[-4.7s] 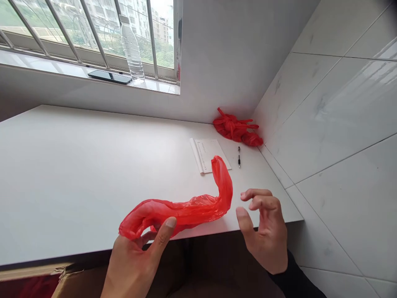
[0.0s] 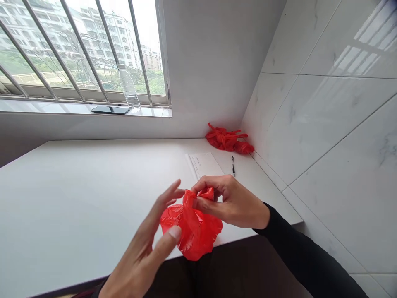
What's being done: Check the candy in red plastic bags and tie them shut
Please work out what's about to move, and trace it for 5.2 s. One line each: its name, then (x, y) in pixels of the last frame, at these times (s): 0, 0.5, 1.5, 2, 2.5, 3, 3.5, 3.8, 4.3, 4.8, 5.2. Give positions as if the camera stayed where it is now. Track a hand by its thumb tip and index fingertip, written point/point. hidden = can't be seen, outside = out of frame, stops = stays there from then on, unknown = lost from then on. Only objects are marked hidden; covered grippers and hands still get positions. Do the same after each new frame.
red plastic bag of candy: (194, 228) (199, 233) (184, 208) (180, 229) (166, 242) (183, 211) (191, 214) (196, 215) (202, 219) (193, 222) (186, 226)
left hand: (180, 220)/(177, 185) (191, 205)/(199, 209) (140, 195)/(150, 197) (163, 214)/(160, 203) (155, 260)/(151, 262) (143, 223)/(134, 227) (187, 207)/(180, 199) (188, 200)/(185, 209) (206, 214)/(197, 197) (168, 202)/(175, 200) (151, 206)/(161, 195)
right hand: (191, 207)/(190, 206) (189, 209)/(186, 197) (231, 160)/(223, 162) (196, 192)/(194, 198) (191, 239)/(174, 224) (213, 191)/(216, 199) (202, 216)/(199, 199) (206, 206)/(202, 189) (194, 220)/(189, 196) (209, 197)/(203, 189) (198, 215)/(202, 222)

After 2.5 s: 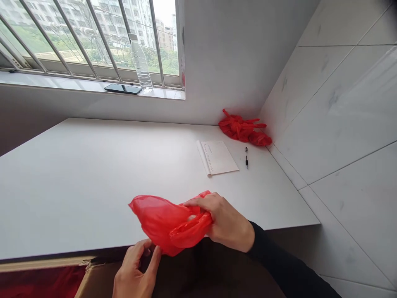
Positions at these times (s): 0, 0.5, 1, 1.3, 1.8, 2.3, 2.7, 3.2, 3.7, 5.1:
red plastic bag of candy: (174, 225) (193, 198) (201, 202) (208, 204) (214, 209) (204, 211) (196, 213) (200, 207) (212, 213) (209, 221)
left hand: (162, 239)/(159, 240) (151, 206)/(143, 207) (198, 195)/(190, 185) (201, 187)/(196, 196) (219, 204)/(209, 185) (179, 187)/(185, 186) (160, 189)/(171, 179) (159, 187)/(164, 198) (187, 182)/(198, 194) (221, 213)/(210, 209)
right hand: (199, 226)/(183, 209) (227, 181)/(229, 189) (213, 205)/(211, 187) (220, 196)/(215, 177) (206, 210)/(201, 183) (224, 187)/(216, 177) (209, 204)/(213, 211) (241, 173)/(229, 182) (244, 169)/(234, 185) (215, 209)/(208, 176)

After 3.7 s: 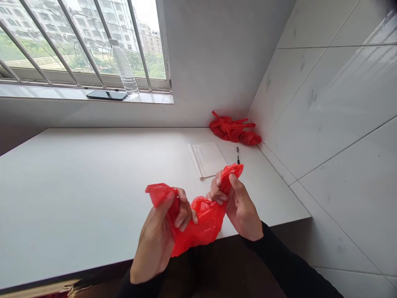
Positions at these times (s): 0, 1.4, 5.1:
red plastic bag of candy: (200, 223) (196, 233) hidden
left hand: (174, 192)/(186, 203) (208, 223)/(198, 218) unknown
right hand: (230, 174)/(221, 192) (203, 219)/(195, 184) (211, 145)/(211, 144)

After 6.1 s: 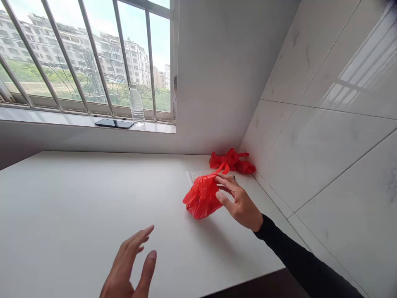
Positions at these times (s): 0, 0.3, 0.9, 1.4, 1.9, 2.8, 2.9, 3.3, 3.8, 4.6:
red plastic bag of candy: (202, 197) (201, 234) (202, 241) (204, 242) (196, 247) (196, 262) (195, 260) (188, 255) (188, 249) (190, 269)
right hand: (219, 193)/(213, 179) (225, 237)/(218, 228) (236, 228)/(234, 219) (245, 219)/(245, 220) (217, 259)/(205, 250) (209, 263)/(192, 248) (201, 259)/(188, 250) (192, 254)/(185, 249) unknown

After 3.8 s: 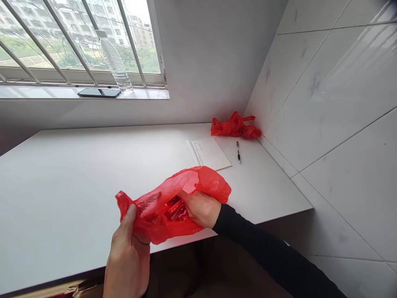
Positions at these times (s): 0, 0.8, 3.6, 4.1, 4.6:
red plastic bag of candy: (177, 207) (185, 222) (220, 240) (211, 238) (212, 230)
left hand: (140, 202)/(153, 194) (147, 219)/(156, 210) unknown

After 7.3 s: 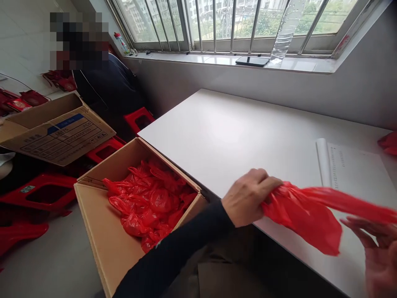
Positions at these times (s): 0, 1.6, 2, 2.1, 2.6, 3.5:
red plastic bag of candy: (388, 143) (388, 143) (395, 122) (396, 115) (311, 190) (300, 202)

